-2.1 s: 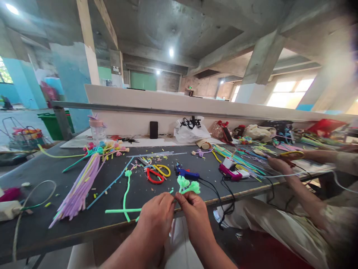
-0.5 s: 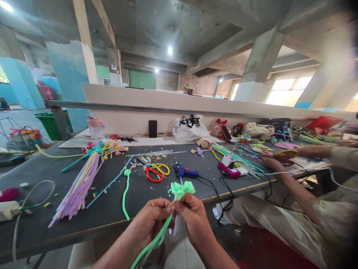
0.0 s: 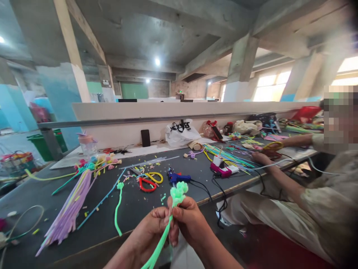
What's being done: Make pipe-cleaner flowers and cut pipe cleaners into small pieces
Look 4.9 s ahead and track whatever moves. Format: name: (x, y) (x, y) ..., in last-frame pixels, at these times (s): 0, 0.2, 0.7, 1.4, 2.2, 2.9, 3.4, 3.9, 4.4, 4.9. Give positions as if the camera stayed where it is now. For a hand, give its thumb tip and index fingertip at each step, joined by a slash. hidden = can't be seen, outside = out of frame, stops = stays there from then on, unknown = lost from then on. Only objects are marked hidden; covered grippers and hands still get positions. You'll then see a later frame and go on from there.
bunch of green pipe-cleaner flowers: (174, 205) (177, 201) (173, 203) (171, 199) (157, 203) (157, 201) (162, 194) (161, 199) (158, 205) (163, 197)
left hand: (170, 216)/(170, 227) (175, 215)/(176, 220) (173, 217)/(173, 226) (163, 215)/(166, 220) (153, 211)/(148, 224) (153, 213)/(154, 219) (150, 206)/(155, 209) (157, 206)/(154, 219) (156, 217)/(152, 223) (155, 214)/(158, 221)
right hand: (173, 208)/(171, 213) (175, 205)/(177, 209) (173, 207)/(170, 212) (166, 206)/(167, 213) (152, 208)/(154, 212) (154, 208)/(155, 209) (154, 202)/(157, 204) (157, 204)/(159, 209) (156, 212)/(156, 212) (155, 205)/(162, 210)

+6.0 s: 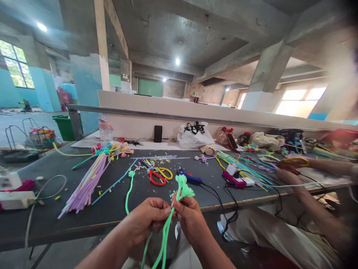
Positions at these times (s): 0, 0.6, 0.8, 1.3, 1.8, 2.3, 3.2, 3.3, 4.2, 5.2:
single green pipe-cleaner flower: (128, 194) (128, 194) (128, 194) (128, 194) (128, 194) (128, 194) (128, 194) (126, 201) hidden (166, 208)
left hand: (172, 209)/(168, 217) (172, 211)/(169, 217) (172, 201)/(168, 209) (170, 204)/(167, 213) (169, 204)/(165, 211) (170, 200)/(169, 209) (155, 190)/(155, 192) (142, 177)/(139, 180) unknown
right hand: (176, 203)/(175, 202) (174, 203)/(173, 204) (172, 196)/(174, 202) (173, 200)/(175, 207) (170, 201)/(171, 205) (172, 198)/(172, 201) (174, 196)/(177, 204) (174, 196)/(178, 204) (175, 197)/(178, 204) (172, 197)/(173, 203)

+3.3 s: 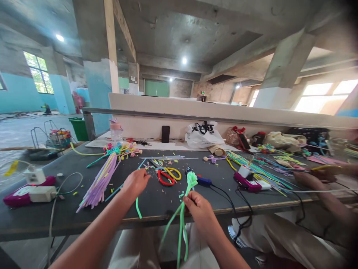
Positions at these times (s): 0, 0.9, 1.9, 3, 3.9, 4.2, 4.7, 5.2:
single green pipe-cleaner flower: (137, 200) hidden (178, 210) (174, 211) (176, 209) (176, 209) (177, 204) (177, 202)
right hand: (184, 198)/(188, 206) (185, 199)/(188, 206) (182, 199)/(184, 205) (180, 200)/(186, 208) (181, 201)/(185, 208) (180, 205)/(182, 208) (181, 204)/(181, 206) (181, 203)/(183, 208)

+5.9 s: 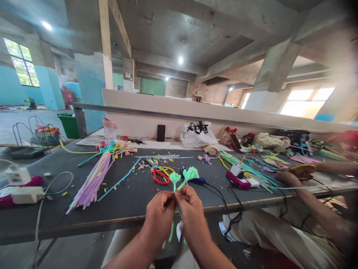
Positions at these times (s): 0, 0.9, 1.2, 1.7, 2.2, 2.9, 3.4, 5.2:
bunch of green pipe-cleaner flowers: (181, 187) (178, 200) (179, 194) (183, 183) (177, 198) (177, 196) (181, 188) (174, 174)
left hand: (174, 198)/(177, 199) (178, 203)/(176, 210) (179, 197)/(179, 199) (173, 195)/(178, 196) (178, 197)/(176, 204) (178, 196)/(175, 200) (173, 199)/(175, 205) unknown
right hand: (177, 193)/(178, 198) (177, 198)/(179, 199) (180, 191)/(181, 196) (180, 186)/(180, 192) (178, 192)/(178, 195) (181, 191)/(179, 194) (177, 193)/(176, 194) (176, 170)/(175, 173)

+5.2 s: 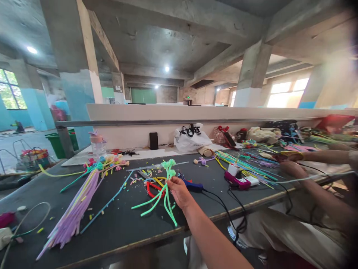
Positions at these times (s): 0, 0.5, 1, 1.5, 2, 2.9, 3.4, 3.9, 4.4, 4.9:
bunch of green pipe-cleaner flowers: (167, 185) (168, 184) (165, 178) (151, 197) (151, 198) (153, 204) (153, 200) (156, 195) (152, 205) (153, 204)
right hand: (167, 180)/(167, 184) (169, 178)/(170, 181) (165, 173)/(166, 175) (151, 200)/(152, 205) (151, 203)/(151, 208) (150, 210)/(148, 209) (153, 199)/(155, 208) (152, 201)/(155, 206) (152, 202)/(156, 210) (155, 201)/(158, 207)

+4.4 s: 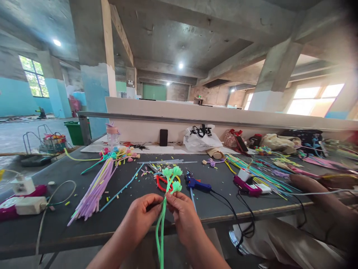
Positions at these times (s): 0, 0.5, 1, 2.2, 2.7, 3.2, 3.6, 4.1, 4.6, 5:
bunch of green pipe-cleaner flowers: (166, 197) (168, 196) (166, 196) (169, 204) (175, 214) (165, 194) (176, 195) (177, 196) (169, 213) (167, 203)
left hand: (164, 206)/(171, 205) (162, 205)/(164, 204) (161, 204)/(166, 209) (167, 212)/(164, 223) (170, 232)/(170, 229) (160, 204)/(161, 209) (163, 208)/(168, 209) (165, 206)/(168, 215) (168, 223)/(163, 228) (167, 209)/(163, 218)
right hand: (167, 194)/(170, 202) (170, 193)/(172, 199) (166, 197)/(169, 202) (167, 208)/(169, 209) (175, 223)/(172, 220) (165, 200)/(165, 203) (167, 198)/(169, 207) (171, 199)/(173, 208) (169, 209)/(169, 212) (168, 199)/(167, 204)

